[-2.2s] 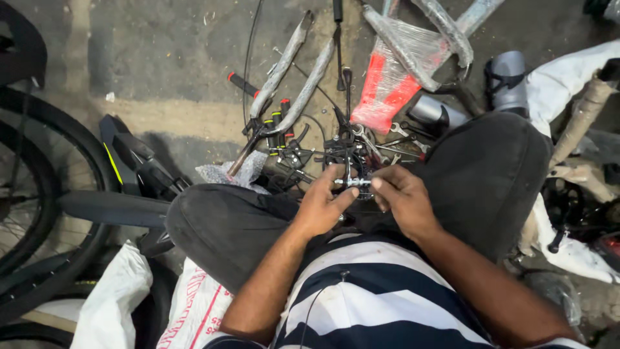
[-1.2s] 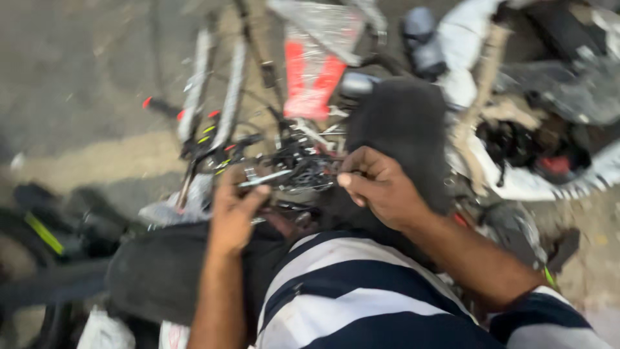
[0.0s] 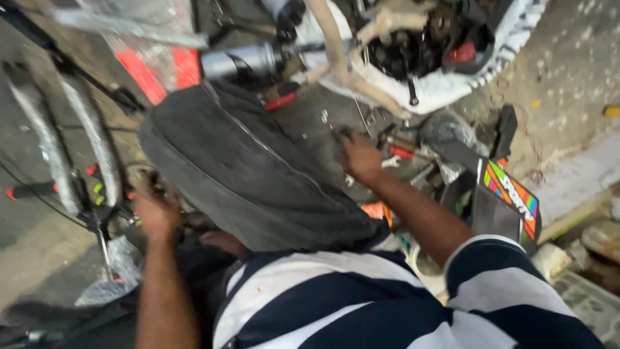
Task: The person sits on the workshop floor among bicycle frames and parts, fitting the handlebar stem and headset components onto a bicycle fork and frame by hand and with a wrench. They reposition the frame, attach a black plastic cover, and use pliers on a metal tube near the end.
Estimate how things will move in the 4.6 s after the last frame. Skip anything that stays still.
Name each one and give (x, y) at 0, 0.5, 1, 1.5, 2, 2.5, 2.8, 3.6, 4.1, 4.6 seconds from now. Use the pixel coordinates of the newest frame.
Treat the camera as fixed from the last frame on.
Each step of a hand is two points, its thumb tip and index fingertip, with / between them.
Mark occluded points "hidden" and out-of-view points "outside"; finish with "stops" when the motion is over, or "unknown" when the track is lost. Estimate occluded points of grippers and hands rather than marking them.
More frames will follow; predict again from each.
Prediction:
short black plastic mudguard with yellow stripe: (27, 334) (27, 334) (27, 334) (27, 334) (21, 332) (46, 315) outside outside outside outside
left hand: (171, 180)/(153, 163) outside (223, 231)/(216, 229) (111, 323)/(116, 337) (83, 289)/(52, 319) (82, 305)/(81, 309) outside outside outside outside
right hand: (342, 152)/(338, 129) (399, 147)/(403, 136) (249, 60)/(243, 46) (204, 53)/(197, 41) (216, 77)/(210, 71) (240, 98)/(227, 83) (237, 96)/(222, 83) (162, 186)/(79, 126) (197, 208)/(146, 170) (200, 132)/(199, 112)

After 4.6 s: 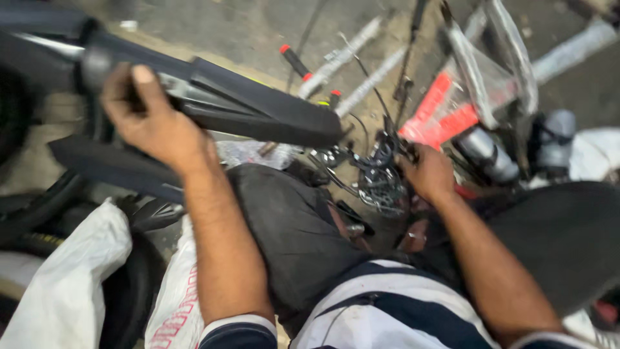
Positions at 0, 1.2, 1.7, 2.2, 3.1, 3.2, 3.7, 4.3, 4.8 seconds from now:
black caliper brake with long silver bolt: hidden (398, 143) (415, 26) (394, 10) (376, 20) (376, 26) (363, 71) (348, 84) (251, 65)
short black plastic mudguard with yellow stripe: (165, 85) (262, 81) (366, 121) (371, 122) (374, 134) (372, 138) (364, 157) (351, 149) (294, 103)
left hand: (140, 71)/(128, 66) (267, 68)/(248, 43) (367, 82)/(353, 32) (369, 82)/(353, 36) (383, 97)/(393, 80) (381, 99)/(390, 83) (368, 118)/(343, 59) (350, 96)/(344, 77) (275, 78)/(251, 45)
right hand: (397, 155)/(409, 145) (389, 153)/(390, 139) (464, 64)/(460, 35) (430, 5)/outside (410, 27)/(407, 8) (404, 35)/(399, 19) (387, 68)/(381, 66) (351, 169)/(373, 126) (403, 106)/(412, 78)

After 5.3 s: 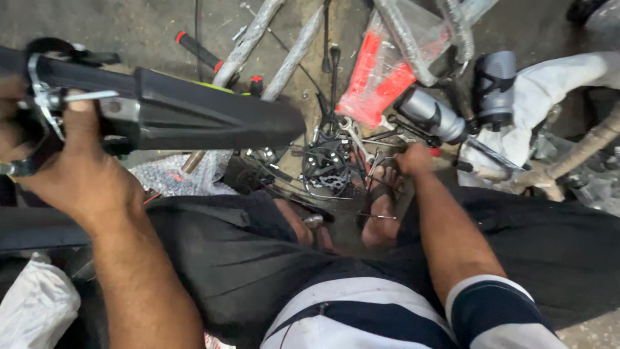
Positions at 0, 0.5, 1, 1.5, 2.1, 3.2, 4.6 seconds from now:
black caliper brake with long silver bolt: (45, 99) outside (10, 116) (101, 126) (192, 137) (260, 135) outside
short black plastic mudguard with yellow stripe: (136, 109) (109, 107) (126, 95) (162, 114) (226, 134) (264, 132) outside
bicycle fork with plastic-wrapped legs: (247, 82) (247, 82) (247, 82) (247, 82) (247, 82) (247, 82) (225, 108)
left hand: (88, 103)/(44, 93) (34, 112)/outside (37, 103)/(2, 101) (83, 130)/(50, 117) (215, 141)/(180, 125) (275, 142)/(253, 120) outside
right hand: (387, 151)/(404, 148) (349, 144)/(357, 138) (365, 144)/(365, 120) (431, 213)/(436, 209) (428, 182)/(431, 182) (313, 151)/(311, 132) (203, 166)/(183, 147)

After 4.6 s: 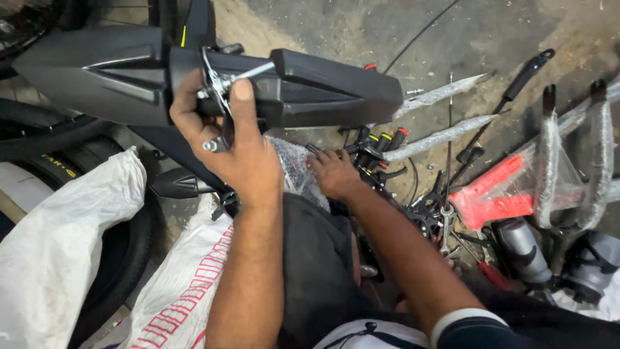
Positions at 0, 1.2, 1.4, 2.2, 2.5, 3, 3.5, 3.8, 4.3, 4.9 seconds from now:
black caliper brake with long silver bolt: (217, 89) (393, 127) (419, 162) (465, 198) (464, 199) (444, 190) (379, 136) (375, 129) (351, 102) (340, 95)
short black plastic mudguard with yellow stripe: (213, 82) (421, 152) (437, 174) (453, 178) (455, 177) (446, 189) (408, 148) (415, 147) (404, 139) (391, 137)
bicycle fork with plastic-wrapped legs: (373, 145) (608, 288) (544, 253) (510, 232) (505, 229) (484, 206) (394, 132) (390, 123) (347, 93) (339, 89)
left hand: (239, 95)/(211, 87) (411, 140)/(390, 114) (437, 167)/(415, 145) (479, 211)/(465, 182) (467, 213)/(471, 176) (472, 208)/(459, 169) (418, 171)/(395, 115) (410, 148)/(380, 107) (364, 133)/(354, 86) (356, 128)/(347, 83)
right hand: (307, 176)/(302, 152) outside outside outside outside (616, 182)/(579, 178) (590, 159)/(593, 146) (522, 242)/(526, 247) outside (456, 326)/(463, 321)

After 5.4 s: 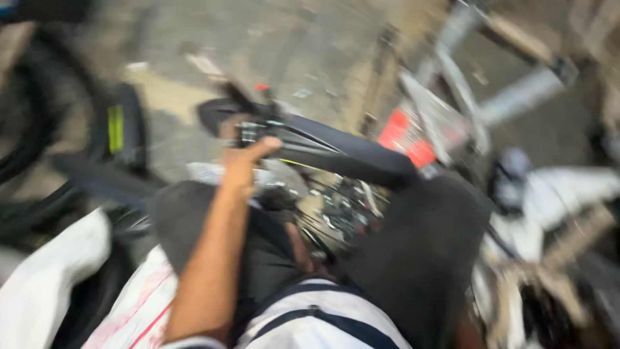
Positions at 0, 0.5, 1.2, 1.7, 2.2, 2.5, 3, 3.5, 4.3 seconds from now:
black caliper brake with long silver bolt: (247, 134) (290, 149) (322, 160) (314, 160) (310, 157) (308, 156) stops
short black plastic mudguard with yellow stripe: (305, 143) (334, 161) (331, 165) (334, 173) (331, 173) (326, 172) (316, 165) stops
bicycle fork with plastic-wrapped legs: (260, 121) (306, 140) (342, 157) (337, 154) (330, 151) (327, 151) stops
small silver nut: hidden hidden (349, 169) (349, 167) (361, 165) (353, 165) (335, 164) (329, 164) (329, 163)
left hand: (275, 146)/(249, 117) (315, 168)/(292, 133) (345, 188)/(322, 145) (339, 187)/(316, 144) (332, 184)/(310, 143) (330, 183)/(306, 143) stops
right hand: (446, 263)/(453, 261) (534, 217)/(542, 207) (354, 170)/(358, 165) (353, 169)/(358, 156) (365, 171)/(364, 160) (356, 171)/(361, 164) (340, 167)/(342, 158) (333, 169)/(334, 156) (331, 167)/(332, 154)

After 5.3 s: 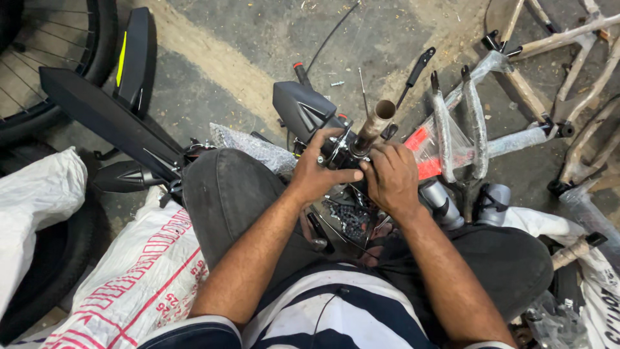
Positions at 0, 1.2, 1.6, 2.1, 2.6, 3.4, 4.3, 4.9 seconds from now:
black caliper brake with long silver bolt: (338, 146) (316, 142) (303, 151) (324, 146) (348, 143) (353, 146) stops
short black plastic mudguard with yellow stripe: (344, 158) (344, 154) (344, 168) (358, 168) (370, 170) stops
bicycle fork with plastic-wrapped legs: (359, 147) (333, 139) (327, 145) (346, 144) (371, 143) (377, 143) stops
small silver nut: (365, 160) (349, 149) (339, 159) hidden hidden hidden hidden hidden
silver wrench: hidden hidden hidden (392, 246) (463, 157) (410, 148) (404, 152) (396, 151)
left hand: (358, 176)/(340, 132) (342, 170)/(322, 122) (331, 172)/(317, 135) (348, 167)/(331, 129) (369, 165)/(352, 128) (375, 169)/(357, 130) (373, 173)/(359, 135) (371, 175)/(356, 135)
right hand: (363, 163)/(371, 151) (404, 156)/(418, 143) (406, 209)/(409, 213) (376, 189)/(380, 193) (455, 157)/(452, 154) (410, 148)/(425, 127) (418, 143)/(424, 127) (419, 138)/(423, 129)

